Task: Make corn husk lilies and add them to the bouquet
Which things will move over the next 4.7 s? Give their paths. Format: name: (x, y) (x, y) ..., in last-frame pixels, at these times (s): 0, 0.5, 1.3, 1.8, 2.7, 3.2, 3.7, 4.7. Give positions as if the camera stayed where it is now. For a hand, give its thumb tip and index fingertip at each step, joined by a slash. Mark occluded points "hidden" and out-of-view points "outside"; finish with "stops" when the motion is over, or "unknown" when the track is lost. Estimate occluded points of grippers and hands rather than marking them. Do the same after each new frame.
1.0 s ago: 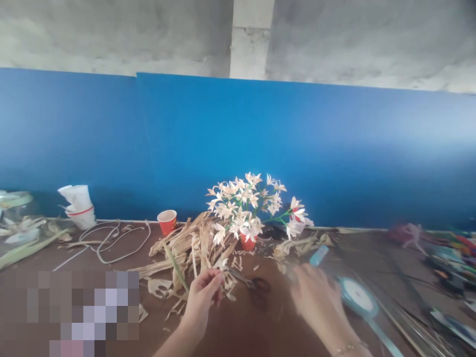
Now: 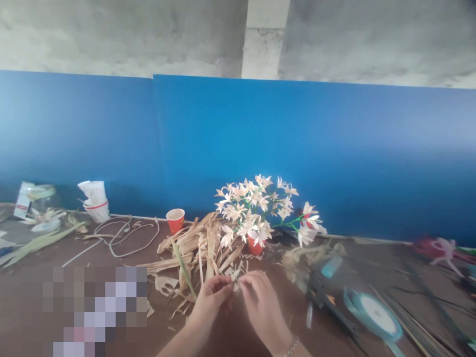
small corn husk lily: (235, 279) (236, 282) (236, 283) (238, 283) (238, 290) (237, 292) (239, 290) (238, 287)
left hand: (234, 285)/(231, 284) (238, 289)/(236, 290) (240, 289)/(239, 292) (238, 289)/(237, 292) (236, 293)/(237, 300) (237, 295)/(235, 304) (242, 292)/(238, 296) (231, 294)/(235, 292)
right hand: (248, 286)/(241, 288) (247, 286)/(241, 289) (247, 289)/(241, 293) (246, 288)/(243, 288) (244, 289)/(248, 297) stops

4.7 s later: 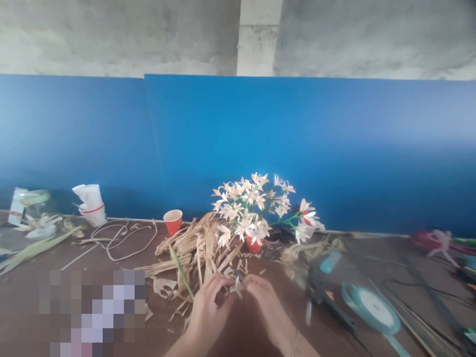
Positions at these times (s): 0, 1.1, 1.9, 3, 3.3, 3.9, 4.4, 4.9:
small corn husk lily: (237, 287) (235, 289) (232, 288) (235, 295) (235, 296) (231, 288) (225, 279) (221, 270)
left hand: (230, 293)/(234, 291) (227, 294)/(230, 300) (228, 290)/(230, 299) (235, 297)/(232, 301) (235, 299)/(231, 307) (232, 291)/(227, 299) (226, 282)/(225, 286) (223, 272)/(220, 278)
right hand: (245, 288)/(249, 296) (240, 288)/(246, 298) (238, 290)/(241, 298) (240, 286)/(243, 294) (241, 286)/(243, 294) (240, 284)/(242, 293) (247, 275)/(248, 287) (296, 280)/(293, 285)

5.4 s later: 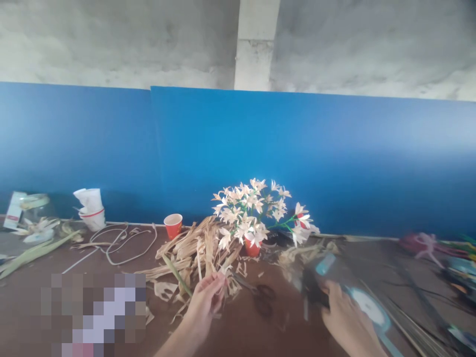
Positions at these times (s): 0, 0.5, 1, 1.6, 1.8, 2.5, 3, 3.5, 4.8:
black hot glue gun: (317, 292) (263, 306) (252, 304) (255, 306) (255, 306) (255, 307) stops
small corn husk lily: (222, 273) (229, 278) (228, 274) (231, 278) stops
left hand: (225, 276)/(223, 284) (227, 275)/(224, 285) (229, 276)/(226, 286) (231, 282)/(228, 290) (232, 284)/(228, 292) (232, 284)/(228, 290) (232, 286)/(227, 292) (231, 287)/(228, 291) (230, 290)/(227, 293)
right hand: (329, 306)/(323, 287) (260, 311)/(258, 309) (252, 311)/(251, 312) (252, 312)/(246, 304) (252, 310)/(247, 303) (254, 312)/(247, 304) (250, 313)/(252, 317) (253, 312)/(251, 312) (252, 316)/(250, 316)

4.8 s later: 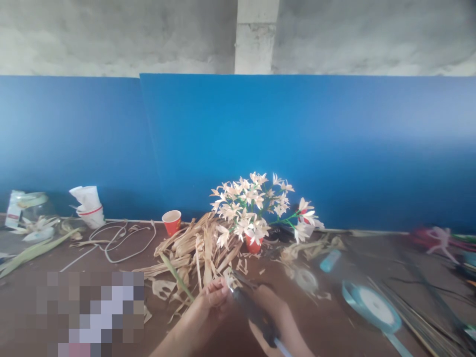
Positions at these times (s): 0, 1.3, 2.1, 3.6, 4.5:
black hot glue gun: (254, 312) (284, 292) (316, 295) stops
small corn husk lily: (231, 281) (225, 277) (234, 292) (221, 273) (222, 273)
left hand: (229, 290)/(226, 293) (225, 284)/(222, 294) (231, 299)/(229, 304) (224, 274)/(221, 283) (224, 274)/(221, 282)
right hand: (252, 316)/(250, 316) (294, 303)/(285, 292) (239, 288)/(237, 293) (238, 282)/(234, 289) (245, 292)/(237, 295)

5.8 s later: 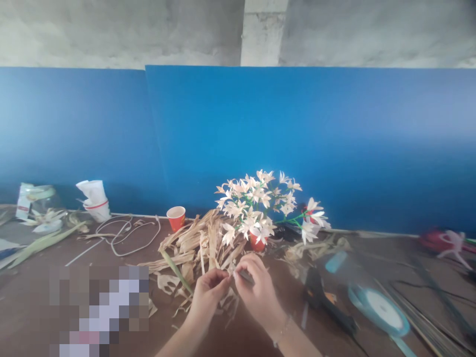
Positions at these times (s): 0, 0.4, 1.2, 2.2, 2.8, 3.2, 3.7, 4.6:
small corn husk lily: (229, 275) (231, 276) (231, 277) (229, 279) (229, 279) (228, 281) (227, 281) (230, 284)
left hand: (234, 276)/(230, 283) (235, 278)/(231, 283) (233, 276)/(231, 284) (229, 283)/(230, 283) (227, 283)/(232, 289) (226, 285)/(231, 289) (227, 284)/(230, 289) (229, 286)/(234, 295)
right hand: (241, 274)/(238, 277) (241, 274)/(238, 278) (239, 278)/(236, 281) (235, 279)/(238, 291) (235, 281)/(240, 292) (235, 282)/(239, 293) (234, 283)/(235, 291) (238, 276)/(242, 283)

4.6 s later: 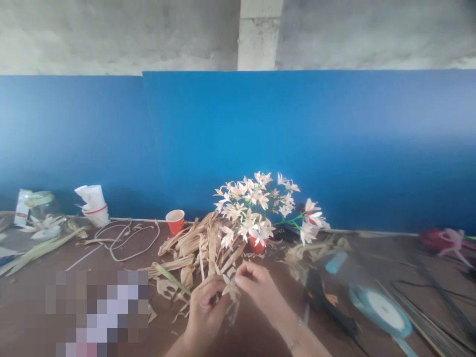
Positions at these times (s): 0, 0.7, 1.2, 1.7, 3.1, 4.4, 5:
small corn husk lily: (230, 288) (225, 280) (227, 279) (230, 281) (231, 283) (221, 273) (225, 272)
left hand: (229, 289)/(234, 299) (224, 283)/(228, 292) (222, 285)/(229, 287) (233, 285)/(234, 289) (229, 284)/(229, 287) (225, 274)/(226, 279) (229, 276)/(226, 281)
right hand: (238, 279)/(241, 286) (230, 286)/(231, 291) (224, 295)/(222, 294) (236, 272)/(234, 278) (237, 279)/(240, 284) (230, 288)/(227, 289) (233, 277)/(231, 290)

